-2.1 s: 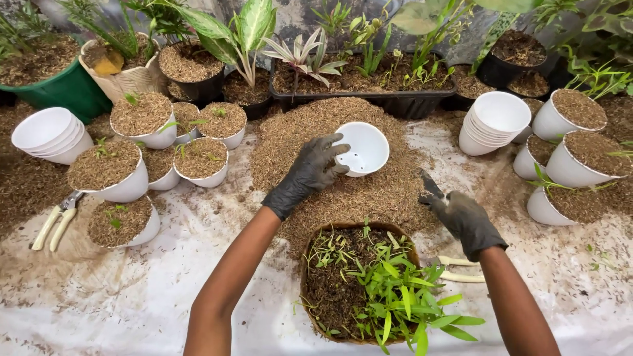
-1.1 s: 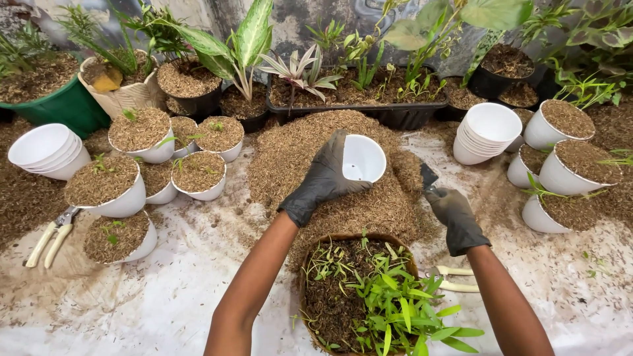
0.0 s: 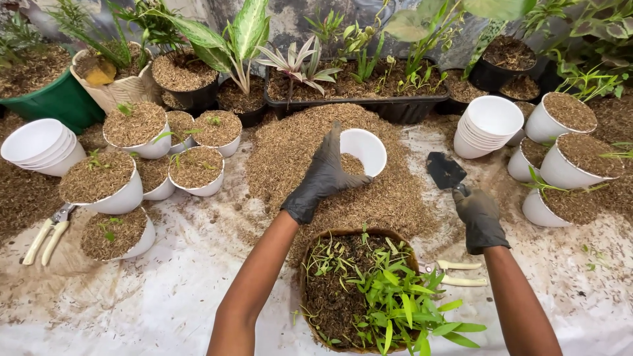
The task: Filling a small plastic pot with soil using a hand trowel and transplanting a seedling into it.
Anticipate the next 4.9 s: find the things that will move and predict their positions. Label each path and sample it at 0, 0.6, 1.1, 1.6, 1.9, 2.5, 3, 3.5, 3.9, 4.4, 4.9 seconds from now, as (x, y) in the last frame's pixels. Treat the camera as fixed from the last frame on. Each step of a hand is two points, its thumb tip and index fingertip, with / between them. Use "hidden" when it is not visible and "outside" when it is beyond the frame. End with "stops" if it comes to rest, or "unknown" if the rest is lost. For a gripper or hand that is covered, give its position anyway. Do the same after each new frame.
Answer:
black hand trowel: (449, 175) (433, 165) (403, 143) (427, 175) (422, 176) (384, 148) (427, 107) (384, 152) (400, 142) (395, 148) (386, 142)
right hand: (453, 192)/(460, 193) (436, 181)/(441, 183) (415, 171)/(425, 162) (432, 194)/(436, 190) (423, 192)/(427, 191) (399, 173)/(408, 162) (406, 133)/(413, 125) (358, 160)/(364, 147) (376, 145)/(385, 138) (370, 151)/(377, 148) (367, 148)/(373, 142)

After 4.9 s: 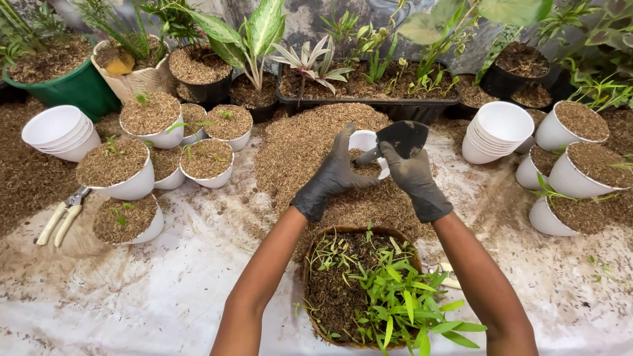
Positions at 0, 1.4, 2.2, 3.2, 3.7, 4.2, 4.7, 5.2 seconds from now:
black hand trowel: (398, 140) (403, 147) (384, 142) (405, 144) (405, 146) (398, 141) (418, 136) (392, 143)
right hand: (379, 146)/(385, 141) (385, 152)/(388, 157) (369, 141)/(370, 139) (385, 143)/(390, 139) (382, 145)/(388, 144) (382, 138)/(388, 135) (387, 140)/(392, 139) (366, 145)/(370, 143)

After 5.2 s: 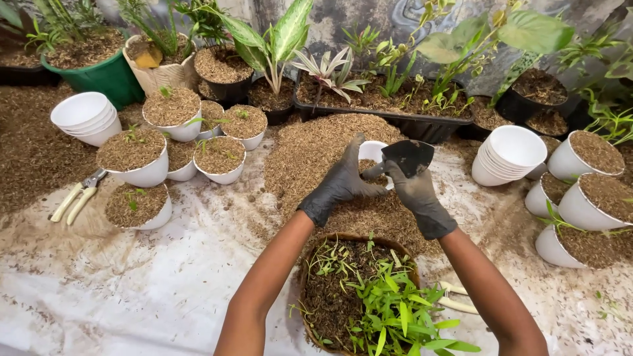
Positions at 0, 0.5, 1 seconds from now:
black hand trowel: (404, 158) (404, 152) (421, 141)
small white plastic pot: (373, 164) (377, 167) (385, 169)
right hand: (378, 158)/(382, 156) (389, 153)/(392, 151) (402, 148)/(398, 149)

